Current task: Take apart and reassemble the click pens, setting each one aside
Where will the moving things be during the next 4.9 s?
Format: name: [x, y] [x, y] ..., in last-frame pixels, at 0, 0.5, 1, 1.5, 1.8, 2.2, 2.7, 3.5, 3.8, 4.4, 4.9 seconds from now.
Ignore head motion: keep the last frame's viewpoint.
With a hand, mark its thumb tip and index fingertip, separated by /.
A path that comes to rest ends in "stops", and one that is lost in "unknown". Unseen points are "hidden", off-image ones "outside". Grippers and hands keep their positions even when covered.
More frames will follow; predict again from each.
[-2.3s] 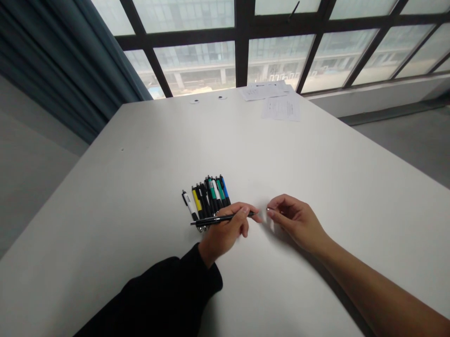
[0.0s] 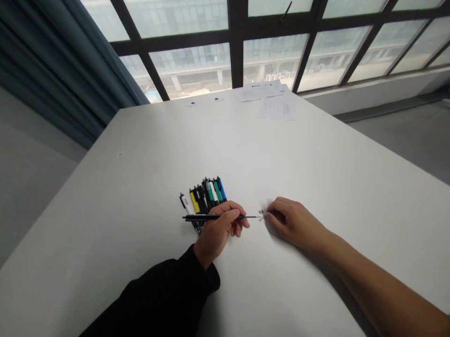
black click pen barrel: [213, 217] [213, 216] [214, 217] [214, 217] [196, 216] [200, 215] [207, 218] [243, 227] [258, 227] [261, 226] [263, 227]
thin ink refill: [250, 217] [251, 217] [252, 218] [254, 218] [258, 226] [261, 223] [260, 217] stops
left hand: [240, 211]/[242, 215] [241, 211]/[243, 216] [242, 212]/[245, 217] [239, 209]/[243, 216] [220, 206]/[223, 213] [225, 207]/[228, 214] [236, 208]/[236, 211] [261, 236]/[254, 223] [253, 235]/[254, 228] [253, 233]/[246, 229] [239, 220]/[226, 235]
right hand: [270, 215]/[268, 219] [269, 217]/[265, 219] [267, 214]/[265, 215] [267, 220]/[269, 226] [277, 223]/[281, 228] [280, 223]/[278, 221] [277, 218]/[276, 220] [270, 227]/[271, 226] [282, 227]/[288, 224] [286, 227]/[294, 221] [289, 211]/[302, 208]

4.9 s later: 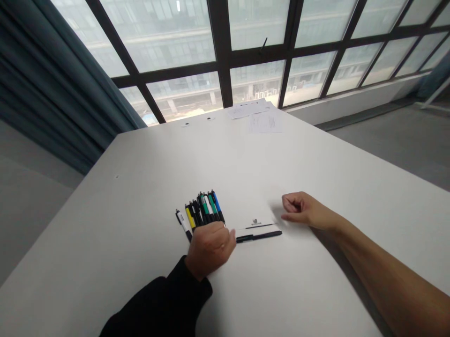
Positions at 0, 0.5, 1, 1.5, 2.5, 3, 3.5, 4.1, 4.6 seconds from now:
black click pen barrel: [258, 237] [260, 230] [253, 247] [254, 255] [254, 256] [253, 255] [253, 255] [256, 252] [255, 247]
thin ink refill: [259, 227] [259, 227] [267, 211] [278, 205] [281, 214] [282, 216] [283, 212] [269, 222] [262, 216]
left hand: [234, 233]/[222, 249] [247, 236]/[249, 240] [259, 264]/[259, 247] [257, 277]/[262, 259] [255, 279]/[263, 260] [254, 279]/[263, 259] [255, 278]/[264, 263] [261, 271]/[267, 255] [259, 268]/[267, 252]
right hand: [282, 219]/[294, 214] [279, 228]/[282, 229] [282, 214]/[286, 212] [292, 201]/[294, 203] [295, 207]/[297, 208] [296, 208]/[299, 208] [296, 200]/[298, 202] [269, 222]/[272, 225] [268, 232]/[263, 220]

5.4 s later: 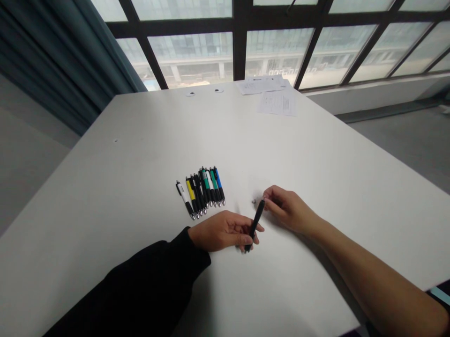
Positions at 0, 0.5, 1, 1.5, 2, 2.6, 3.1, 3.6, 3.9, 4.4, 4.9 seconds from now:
silver pen tip cone: [254, 201] [254, 201] [254, 201] [254, 201] [254, 201] [257, 201] [270, 191] [271, 198] [273, 197] stops
small pen spring: [264, 198] [270, 196] [272, 197] [273, 202] hidden hidden hidden hidden hidden hidden hidden
thin ink refill: hidden hidden hidden hidden hidden [252, 190] [268, 197] hidden hidden hidden hidden
left hand: [256, 243]/[264, 234] [257, 246]/[263, 234] [258, 248]/[264, 234] [257, 246]/[263, 234] [257, 242]/[261, 235] [256, 235]/[256, 229] [257, 240]/[261, 232] [256, 240]/[262, 232] [255, 237]/[261, 231] [254, 231]/[260, 230] [254, 231]/[260, 230]
right hand: [263, 202]/[265, 206] [275, 197]/[272, 195] [274, 194]/[273, 197] [272, 200]/[273, 201] [268, 215]/[260, 205] [262, 208]/[252, 204] [274, 189]/[270, 193] [271, 195]/[271, 198] [274, 198]/[269, 197] [272, 196]/[269, 193] [273, 194]/[270, 193]

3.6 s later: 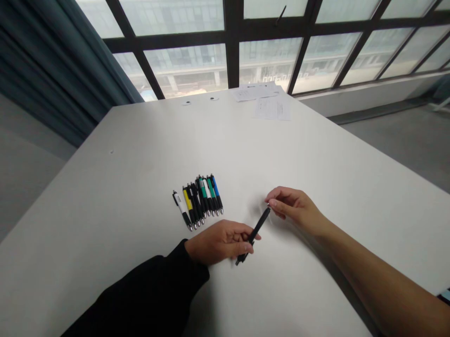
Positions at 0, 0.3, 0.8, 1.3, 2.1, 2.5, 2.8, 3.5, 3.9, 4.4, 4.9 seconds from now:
silver pen tip cone: [269, 205] [271, 204] [269, 202] [270, 200] [270, 200] [269, 201] [271, 199] [268, 202] [270, 209] [274, 219] hidden
left hand: [255, 251]/[262, 241] [254, 248]/[261, 240] [253, 241]/[260, 239] [253, 241]/[259, 238] [253, 241]/[259, 238] [253, 241]/[259, 238] [252, 240]/[259, 238] [252, 240]/[259, 237] [252, 244]/[257, 244] stops
right hand: [268, 203]/[268, 205] [271, 206]/[267, 204] [269, 203]/[266, 200] [270, 201]/[268, 200] [270, 203]/[266, 200] [271, 202]/[267, 199] [271, 199]/[267, 197] [270, 202]/[266, 200] [268, 210]/[266, 211] [268, 207]/[284, 228] [269, 212]/[275, 222]

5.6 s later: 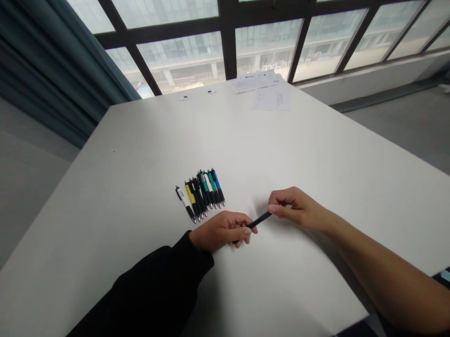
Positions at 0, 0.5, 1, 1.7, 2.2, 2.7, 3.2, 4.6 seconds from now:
black click pen barrel: [253, 224] [245, 196] [238, 228] [265, 177] [272, 170] [275, 172] [274, 169] [274, 169]
blue click pen: [219, 186] [219, 186] [219, 186] [219, 186] [216, 183] [224, 186] [245, 194] [245, 188]
left hand: [254, 233]/[256, 235] [230, 195]/[239, 193] [232, 187]/[238, 202] [236, 205]/[239, 196] [231, 203]/[235, 203] [235, 206]/[242, 208] [233, 201]/[235, 201] [219, 192]/[225, 194]
right hand: [267, 208]/[281, 218] [264, 197]/[275, 213] [247, 247]/[262, 256] [275, 186]/[283, 200] [279, 178]/[288, 192] [276, 182]/[286, 193] [269, 188]/[270, 186] [274, 183]/[272, 184]

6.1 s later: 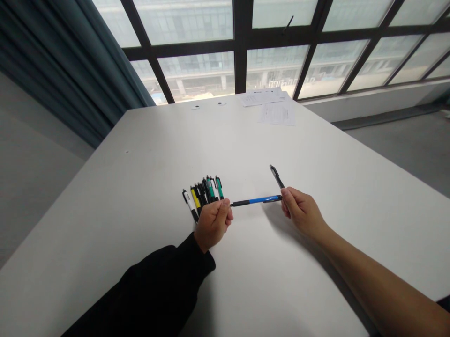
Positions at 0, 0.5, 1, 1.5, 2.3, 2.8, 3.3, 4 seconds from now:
blue click pen: [256, 200] [267, 211] [230, 224] [232, 245] [231, 239] [231, 239] [232, 238] [234, 225]
left hand: [227, 201]/[229, 220] [253, 220]/[257, 231] [257, 229]/[245, 222] [255, 238]/[248, 237] [256, 232]/[256, 241] [256, 231]/[253, 240] [256, 231]/[252, 241] [257, 226]/[262, 217]
right hand: [282, 190]/[287, 210] [286, 186]/[290, 208] [270, 213]/[270, 233] [261, 226]/[270, 245] [260, 222]/[267, 239] [260, 231]/[265, 234] [261, 237]/[265, 233] [262, 219]/[262, 220]

